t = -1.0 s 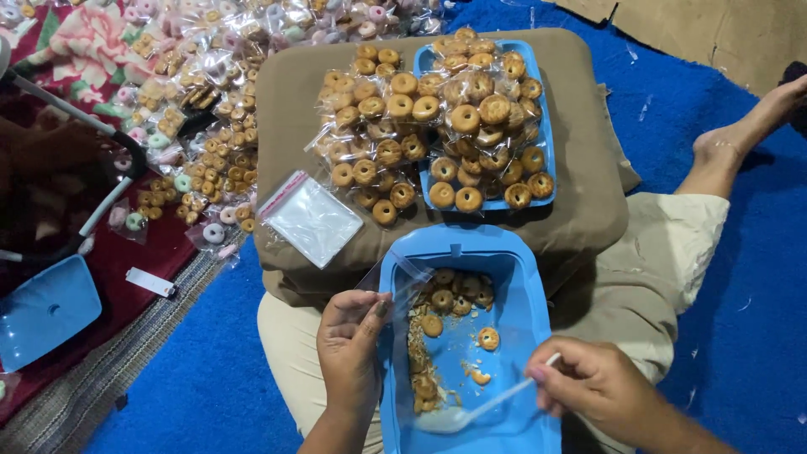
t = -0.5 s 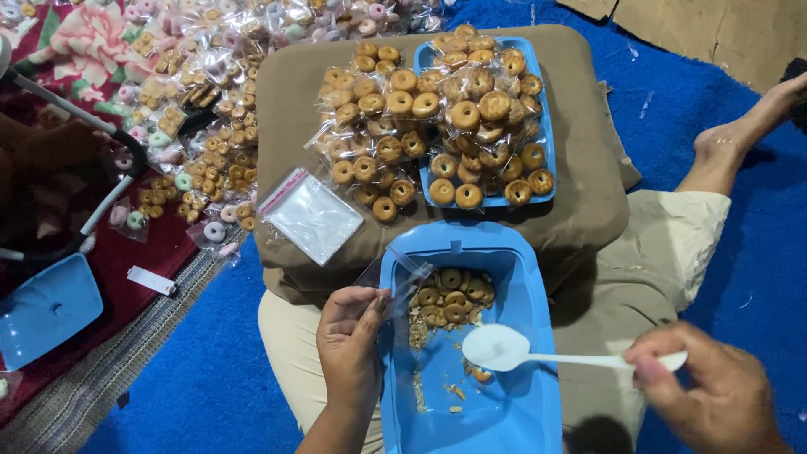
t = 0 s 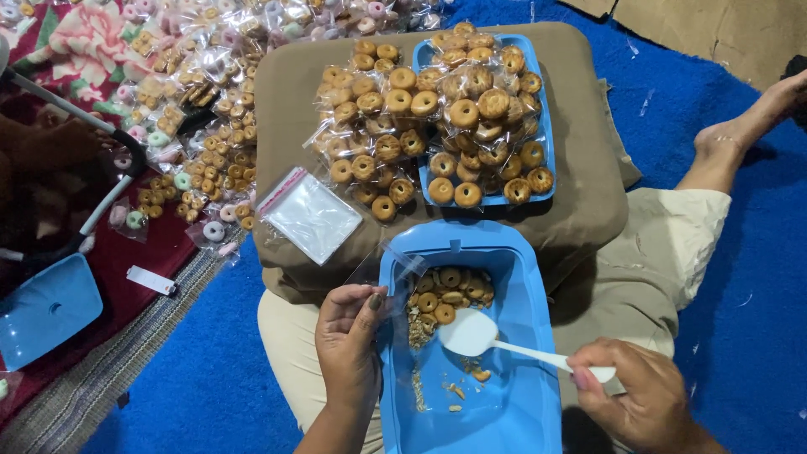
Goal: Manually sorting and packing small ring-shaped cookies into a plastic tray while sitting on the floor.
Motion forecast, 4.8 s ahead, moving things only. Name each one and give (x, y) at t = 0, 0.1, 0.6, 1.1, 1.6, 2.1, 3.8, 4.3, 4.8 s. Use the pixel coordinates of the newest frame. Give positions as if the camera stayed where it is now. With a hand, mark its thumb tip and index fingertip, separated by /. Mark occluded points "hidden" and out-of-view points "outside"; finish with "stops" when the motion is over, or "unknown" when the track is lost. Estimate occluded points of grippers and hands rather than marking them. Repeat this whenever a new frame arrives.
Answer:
white plastic spoon: (520, 351) (516, 343) (513, 331) (502, 332) (508, 302) (537, 296) hidden hidden (611, 313)
small clear plastic bag: (388, 277) (388, 279) (387, 278) (387, 278) (380, 277) (395, 283) (453, 295) (455, 295) (430, 277)
first scoop of ring cookies: (436, 306) (434, 307) (434, 303) (422, 308) (424, 294) (446, 275) (458, 293) (452, 296) (418, 290)
left hand: (377, 302)/(367, 291) (377, 302)/(368, 291) (376, 302)/(369, 292) (378, 302)/(371, 291) (367, 298)/(361, 286) (376, 299)/(375, 288) (436, 306)/(442, 276) (440, 309)/(441, 271) (421, 302)/(423, 272)
right hand: (574, 374)/(572, 364) (580, 369)/(575, 358) (596, 345)/(582, 343) (579, 344)/(565, 344) (606, 314)/(588, 308) (650, 315)/(635, 307) unknown

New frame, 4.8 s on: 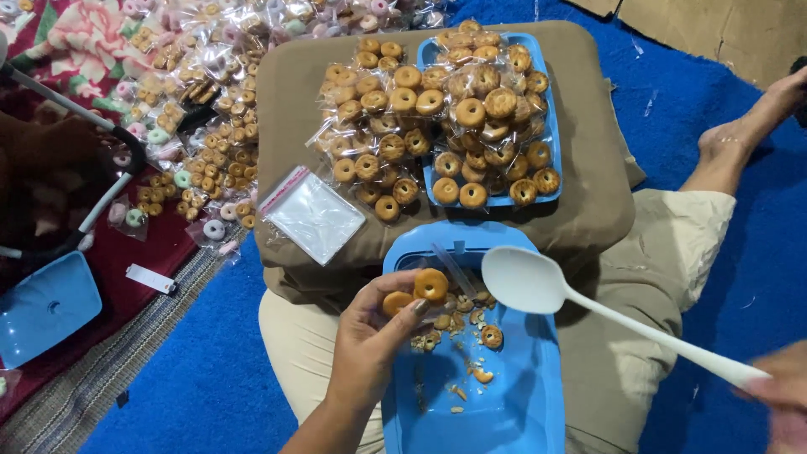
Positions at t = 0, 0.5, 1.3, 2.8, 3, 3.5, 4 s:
white plastic spoon: (612, 315) (517, 330) (505, 321) (510, 313) (516, 305) (538, 299) (597, 283)
small clear plastic bag: (431, 280) (404, 275) (396, 275) (395, 275) (395, 274) (397, 279) (428, 313)
first scoop of ring cookies: (419, 293) (391, 288) (390, 287) (389, 286) (388, 287) (391, 291) (421, 314)
second scoop of ring cookies: hidden hidden (421, 302) (416, 290) (427, 287) (431, 289) (475, 275)
left hand: (421, 307)/(423, 275) (390, 296)/(382, 257) (371, 285)/(378, 259) (370, 284)/(376, 259) (369, 283)/(374, 256) (366, 284)/(381, 257) (393, 289)/(422, 274)
right hand: (738, 377)/(733, 388) (589, 349)/(577, 340) (582, 339)/(569, 329) (600, 332)/(582, 324) (623, 321)/(602, 316) (656, 319)/(637, 310) (800, 318)/(764, 309)

